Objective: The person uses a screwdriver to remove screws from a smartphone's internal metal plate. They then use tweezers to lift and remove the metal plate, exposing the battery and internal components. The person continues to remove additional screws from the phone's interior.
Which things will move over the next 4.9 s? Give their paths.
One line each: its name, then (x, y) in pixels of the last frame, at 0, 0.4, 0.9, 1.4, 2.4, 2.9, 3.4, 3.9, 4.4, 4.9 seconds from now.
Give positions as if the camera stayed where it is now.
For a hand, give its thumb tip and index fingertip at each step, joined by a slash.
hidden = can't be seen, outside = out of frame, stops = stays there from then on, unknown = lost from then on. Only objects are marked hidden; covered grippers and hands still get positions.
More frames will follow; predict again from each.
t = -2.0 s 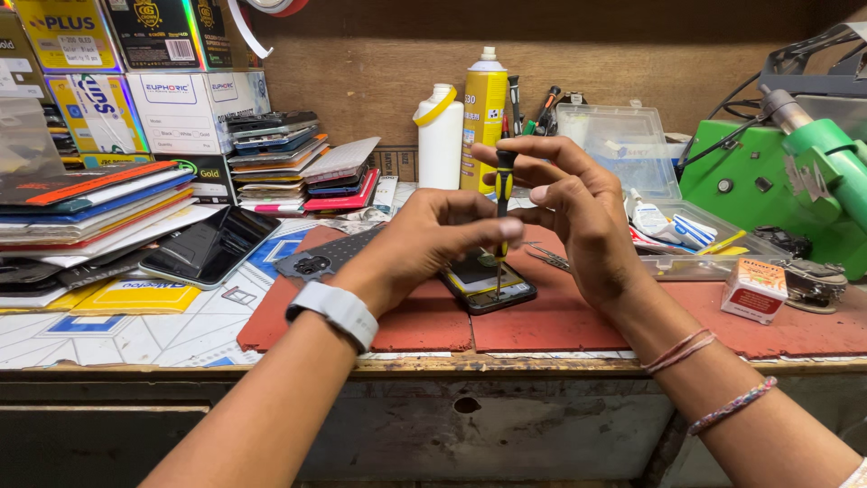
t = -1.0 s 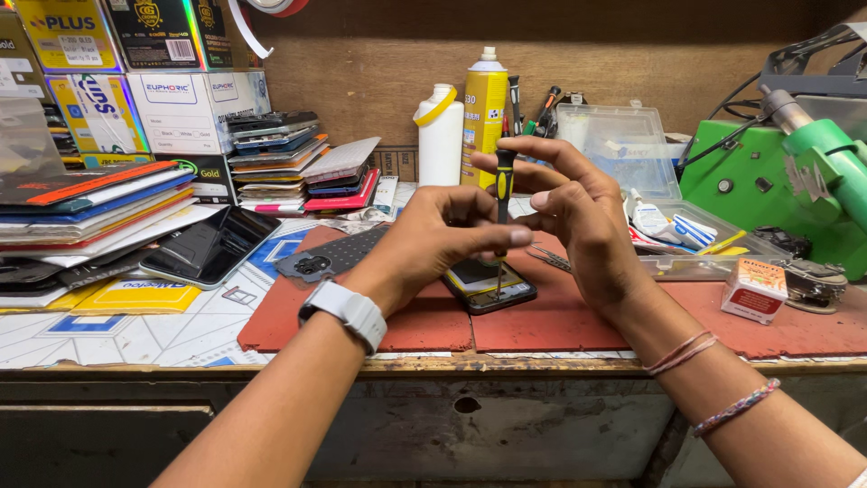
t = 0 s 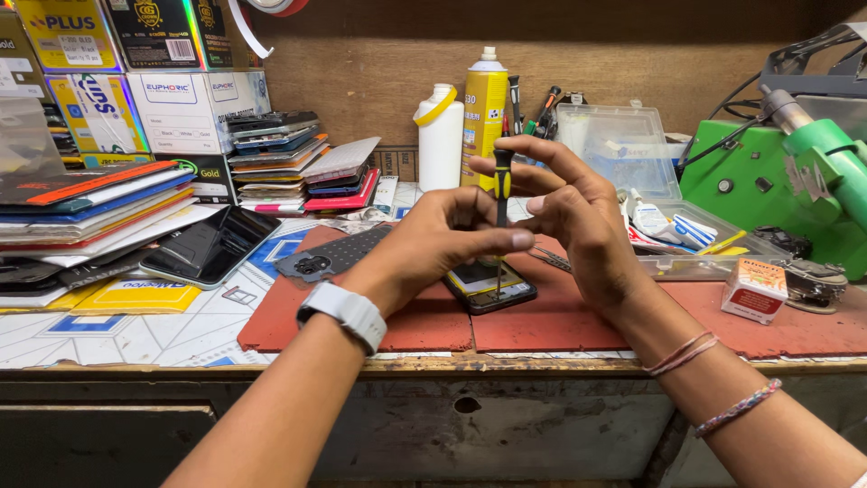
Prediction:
black and yellow screwdriver: (501, 210) (501, 210) (502, 210) (500, 210) (509, 210) (508, 200) (449, 225) (455, 229) (453, 248) (440, 258)
metal tweezers: (551, 258) (551, 258) (551, 258) (551, 258) (551, 258) (551, 258) (536, 253) (506, 212) (527, 219) (520, 267)
left hand: (519, 241)/(500, 237) (515, 243)/(494, 240) (516, 248)/(493, 250) (519, 249)/(496, 254) (499, 218)/(490, 244) (503, 236)/(501, 244) (449, 235)/(432, 236) (450, 236)/(423, 239) (479, 217)/(475, 223) (424, 208)/(457, 192)
right hand: (545, 206)/(502, 144) (543, 210)/(502, 146) (544, 211)/(504, 145) (542, 215)/(501, 143) (519, 199)/(515, 141) (527, 183)/(543, 140) (549, 258)/(547, 247) (513, 222)/(510, 209) (500, 235)/(493, 224) (528, 272)/(515, 265)

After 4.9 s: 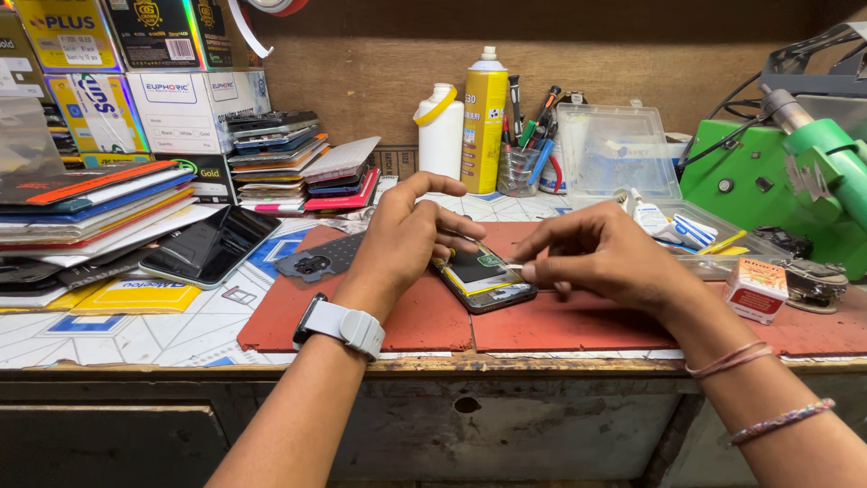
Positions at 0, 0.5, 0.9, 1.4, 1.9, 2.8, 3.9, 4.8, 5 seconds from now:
metal tweezers: (522, 267) (519, 287) (519, 290) (519, 290) (550, 272) (559, 267) stops
right hand: (530, 272)/(517, 265) (534, 295)/(522, 288) (533, 297)/(522, 288) (532, 297)/(521, 288) (534, 293)/(523, 292) (537, 291)/(525, 289) (534, 294)/(513, 287) stops

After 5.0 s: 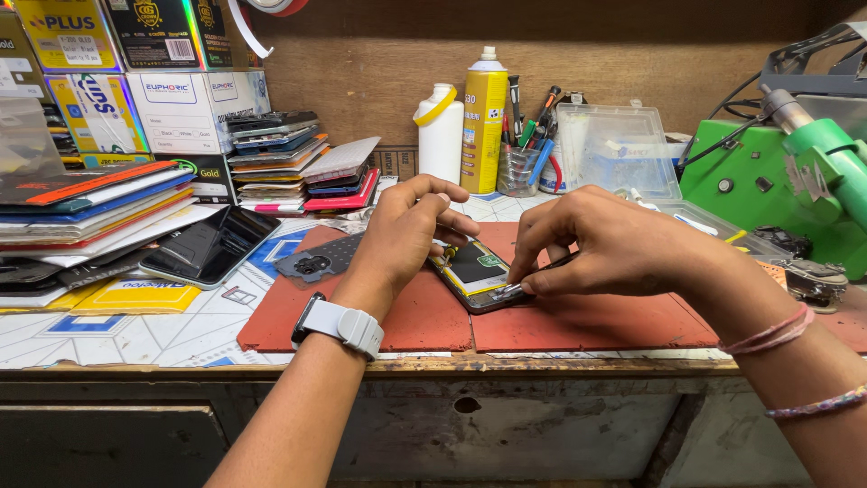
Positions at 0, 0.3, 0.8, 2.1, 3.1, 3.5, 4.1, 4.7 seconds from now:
black and yellow screwdriver: (444, 253) (444, 254) (444, 254) hidden (482, 207) (502, 205) stops
metal tweezers: (555, 263) (553, 263) (550, 268) (585, 272) stops
left hand: (438, 199)/(463, 199) (439, 200)/(464, 200) (439, 199)/(463, 199) (436, 245)/(454, 230) (485, 242)/(477, 206) (495, 252)/(490, 216) (494, 259)/(489, 229) (495, 250)/(494, 225)
right hand: (529, 291)/(511, 282) (524, 292)/(508, 282) (522, 297)/(510, 285) (529, 243)/(523, 223) (497, 196)/(510, 143) (502, 211)/(501, 133) (499, 218)/(495, 144) (500, 216)/(494, 145)

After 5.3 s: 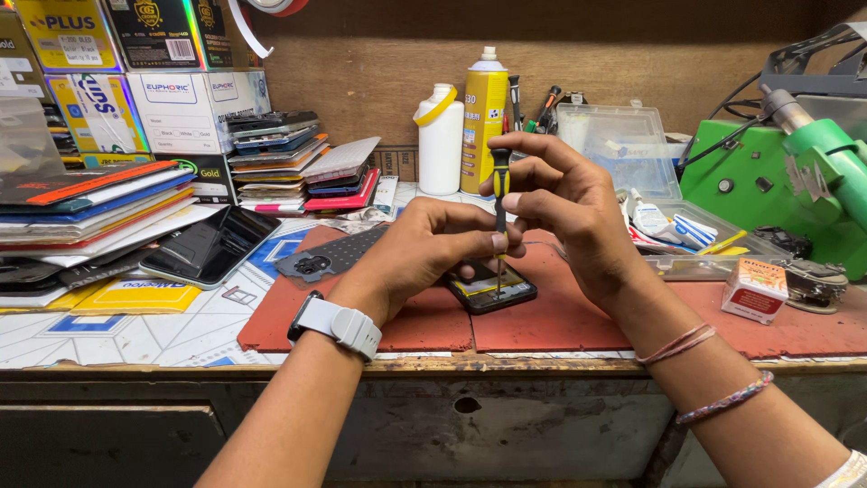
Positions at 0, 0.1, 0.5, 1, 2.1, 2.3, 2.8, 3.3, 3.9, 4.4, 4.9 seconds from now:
black and yellow screwdriver: (500, 210) (497, 211) (497, 211) (499, 210) (451, 194) (443, 194) (434, 213) (445, 237) (449, 236) (448, 234) hidden
left hand: (505, 242)/(508, 243) (512, 248)/(494, 252) (501, 242)/(503, 243) (503, 244)/(506, 241) (476, 206)/(469, 214) (462, 200)/(459, 207) (434, 225)/(417, 232) (435, 236)/(415, 246) (442, 230)/(424, 242) (436, 223)/(428, 231) (477, 220)/(468, 219)
right hand: (517, 204)/(493, 148) (515, 205)/(491, 147) (518, 203)/(493, 147) (518, 204)/(492, 146) (532, 193)/(522, 171) (528, 207)/(515, 188) (528, 247)/(525, 234) (534, 251)/(534, 244) (538, 249)/(541, 245) (518, 232)/(528, 234) (491, 219)/(484, 226)

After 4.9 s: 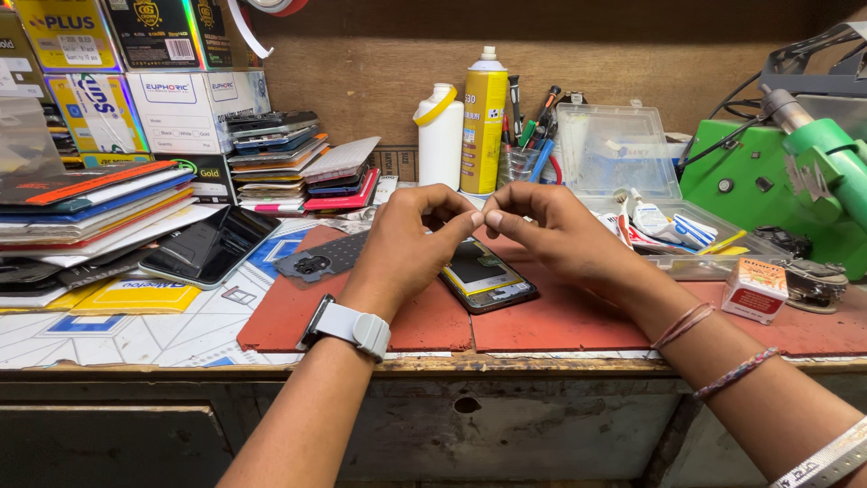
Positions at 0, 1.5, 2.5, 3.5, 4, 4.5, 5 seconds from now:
left hand: (478, 218)/(470, 218) (471, 229)/(470, 232) (472, 232)/(471, 238) (478, 271)/(481, 259) stops
right hand: (492, 218)/(485, 224) (519, 298)/(508, 291) (520, 289)/(513, 282) (518, 299)/(513, 294) (525, 311)/(516, 301) (525, 299)/(514, 293) (526, 301)/(515, 299)

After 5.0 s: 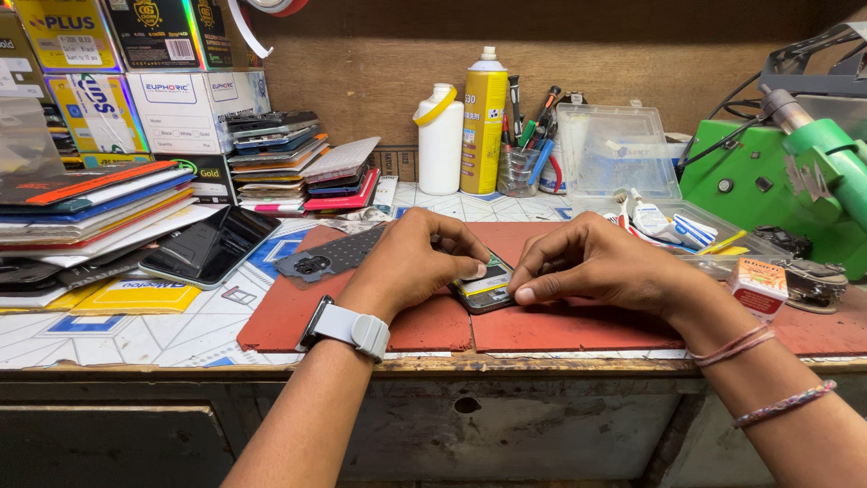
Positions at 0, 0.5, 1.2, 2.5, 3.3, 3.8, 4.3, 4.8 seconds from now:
black and yellow screwdriver: hidden (436, 235) (475, 207) (503, 210) stops
left hand: (479, 273)/(481, 258) (458, 243)/(458, 231) (471, 212)/(469, 193) (506, 254)/(506, 242) (506, 257)/(501, 243) (511, 248)/(508, 247) (517, 248)/(501, 253) (510, 238)/(519, 242)
right hand: (526, 300)/(515, 299) (530, 253)/(527, 244) (524, 210)/(521, 173) (517, 163)/(502, 140) (524, 165)/(504, 143) (522, 173)/(503, 144) stops

